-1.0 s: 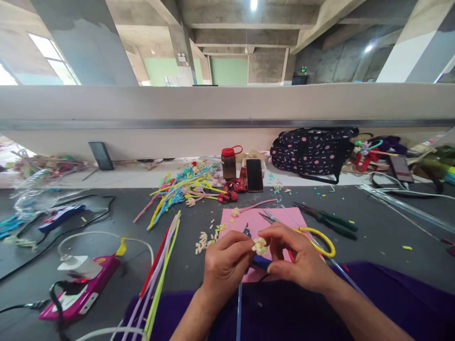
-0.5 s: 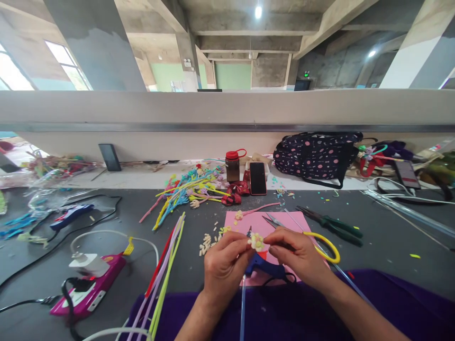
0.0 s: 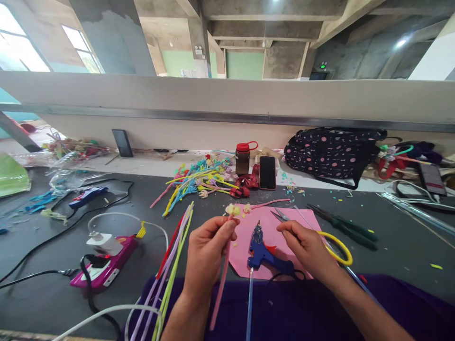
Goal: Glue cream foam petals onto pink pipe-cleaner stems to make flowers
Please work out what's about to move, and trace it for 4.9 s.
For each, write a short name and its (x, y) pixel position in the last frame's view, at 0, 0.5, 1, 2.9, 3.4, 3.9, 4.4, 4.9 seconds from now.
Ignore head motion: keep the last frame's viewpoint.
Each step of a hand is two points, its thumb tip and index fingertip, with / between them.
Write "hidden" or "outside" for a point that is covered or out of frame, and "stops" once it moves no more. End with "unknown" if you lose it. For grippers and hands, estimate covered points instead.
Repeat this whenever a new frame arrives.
pink pipe-cleaner flower with cream petals: (227, 258) (229, 258) (255, 279) (254, 260) stops
blue hot glue gun: (264, 255) (264, 255) (264, 255) (293, 252) (289, 250) (286, 249) stops
left hand: (235, 222)/(238, 226) (237, 220)/(243, 225) (268, 242)/(271, 255) (247, 223)/(254, 229) (248, 225)/(254, 235) (248, 224)/(254, 236) (249, 223)/(254, 235) (249, 222)/(254, 240)
right hand: (284, 232)/(277, 232) (282, 234)/(278, 234) (277, 242)/(276, 246) (296, 282)/(283, 255) unknown

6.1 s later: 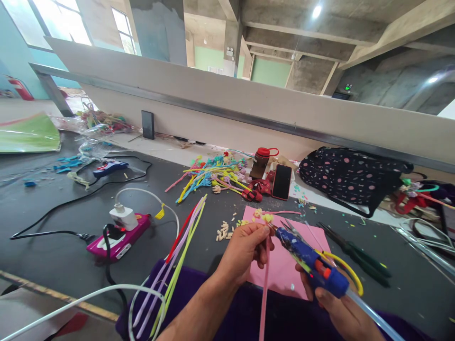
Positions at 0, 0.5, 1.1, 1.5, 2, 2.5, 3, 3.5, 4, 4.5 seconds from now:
pink pipe-cleaner flower with cream petals: (267, 269) (267, 268) (262, 248) (246, 259) (266, 279) (274, 266) (272, 258) (265, 261) (266, 250) (256, 227)
blue hot glue gun: (312, 261) (295, 257) (285, 255) (275, 258) (277, 267) stops
cream foam petal: hidden hidden hidden hidden hidden hidden (218, 233) (242, 227) (271, 221) (259, 229)
left hand: (270, 227)/(273, 242) (267, 225)/(273, 233) (258, 223)/(265, 222) (261, 225)/(268, 230) (276, 243)/(286, 250) (276, 247)/(286, 255) (271, 239)/(290, 246) (264, 226)/(274, 236) (268, 228)/(270, 224) (262, 220)/(259, 210)

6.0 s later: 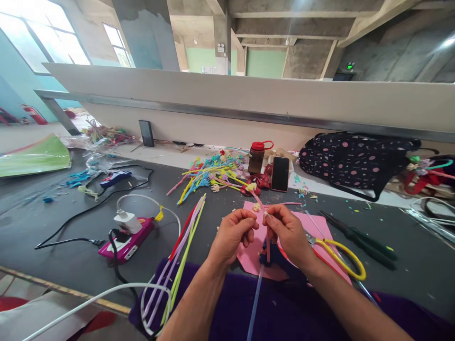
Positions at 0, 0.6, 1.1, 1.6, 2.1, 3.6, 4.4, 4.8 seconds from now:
pink pipe-cleaner flower with cream petals: (265, 220) (259, 224) (257, 241) (257, 244) (256, 250) (252, 259) (263, 272) (261, 273)
left hand: (255, 220)/(256, 219) (254, 212)/(257, 222) (256, 215)/(257, 228) (262, 219)/(259, 231) (264, 221)/(261, 233) (264, 223)/(266, 235) (277, 240)/(279, 254) (278, 240)/(280, 255)
right hand: (267, 216)/(267, 218) (261, 223)/(260, 224) (264, 224)/(262, 228) (265, 225)/(265, 231) (265, 227)/(267, 231) (269, 226)/(268, 229) (287, 215)/(284, 219) (286, 220)/(282, 225)

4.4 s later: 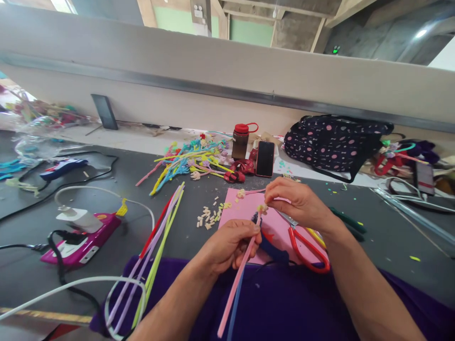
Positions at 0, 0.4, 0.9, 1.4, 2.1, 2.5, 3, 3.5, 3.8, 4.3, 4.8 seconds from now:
right hand: (270, 202)/(266, 207) (268, 207)/(264, 213) (265, 209)/(264, 217) (267, 208)/(264, 216) (268, 206)/(265, 214) (266, 206)/(264, 214) (266, 207)/(264, 214) (272, 198)/(261, 196) (277, 193)/(270, 196) (267, 205)/(258, 197) (263, 206)/(254, 203)

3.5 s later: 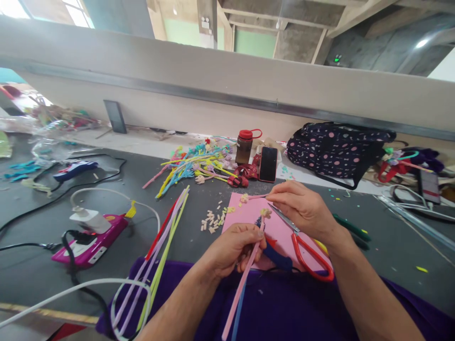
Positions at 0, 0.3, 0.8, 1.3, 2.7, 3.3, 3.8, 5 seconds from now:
pink pipe-cleaner flower with cream petals: (247, 269) (243, 262) (254, 261) (254, 262) (241, 215) (240, 243) (238, 266) (225, 270)
left hand: (264, 233)/(265, 248) (258, 231)/(260, 245) (267, 236)/(266, 252) (268, 239)/(266, 253) (246, 216)/(246, 209) (246, 218)/(250, 222) (263, 242)/(260, 249) (258, 236)/(262, 247)
right hand: (277, 203)/(266, 201) (282, 198)/(275, 201) (272, 210)/(264, 202) (268, 211)/(260, 207) (247, 222)/(249, 231) (256, 224)/(252, 217) (271, 256)/(251, 220) (276, 256)/(256, 216)

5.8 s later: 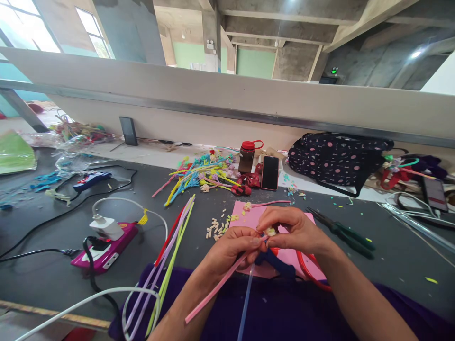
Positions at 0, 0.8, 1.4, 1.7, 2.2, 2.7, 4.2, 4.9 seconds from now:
pink pipe-cleaner flower with cream petals: (231, 271) (231, 266) (242, 264) (243, 255) (244, 258) (246, 245) (250, 258) (231, 240)
left hand: (261, 241)/(264, 252) (257, 235)/(261, 245) (254, 229)/(255, 234) (253, 230)/(250, 233) (253, 227)/(247, 233) (250, 225)/(244, 230) (247, 225)/(243, 227) (222, 208)/(220, 215)
right hand: (267, 248)/(260, 235) (272, 248)/(259, 220) (272, 215)/(266, 207) (263, 221)/(260, 224) (256, 229)/(254, 235) (254, 231)/(253, 236) (244, 237)/(246, 242) (245, 277)/(249, 281)

